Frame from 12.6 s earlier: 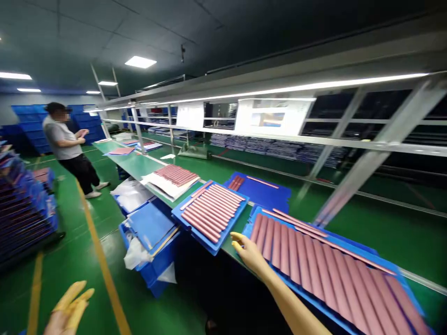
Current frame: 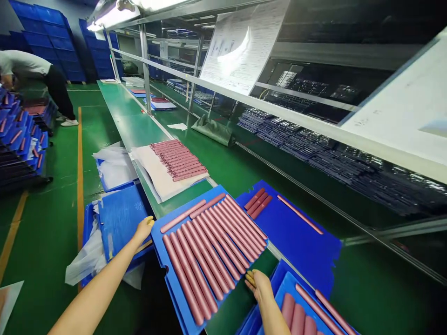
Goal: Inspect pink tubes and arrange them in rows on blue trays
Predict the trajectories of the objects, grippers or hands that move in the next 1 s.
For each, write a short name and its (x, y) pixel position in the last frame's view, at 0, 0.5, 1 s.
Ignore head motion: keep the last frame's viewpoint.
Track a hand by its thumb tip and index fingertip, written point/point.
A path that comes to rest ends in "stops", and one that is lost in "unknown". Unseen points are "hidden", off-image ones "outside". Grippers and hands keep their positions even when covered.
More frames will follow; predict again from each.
blue tray of pink tubes: (210, 253) (206, 247) (201, 243)
left hand: (154, 216)/(153, 215) (159, 214)/(161, 217) (158, 208)/(159, 210)
right hand: (250, 264)/(253, 267) (241, 255)/(245, 265) (242, 257)/(243, 260)

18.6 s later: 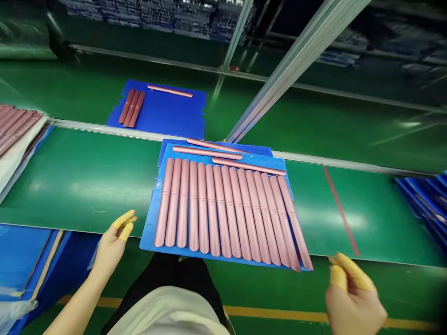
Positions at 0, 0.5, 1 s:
left hand: (134, 224)/(133, 215) (146, 227)/(141, 217) (164, 235)/(151, 215)

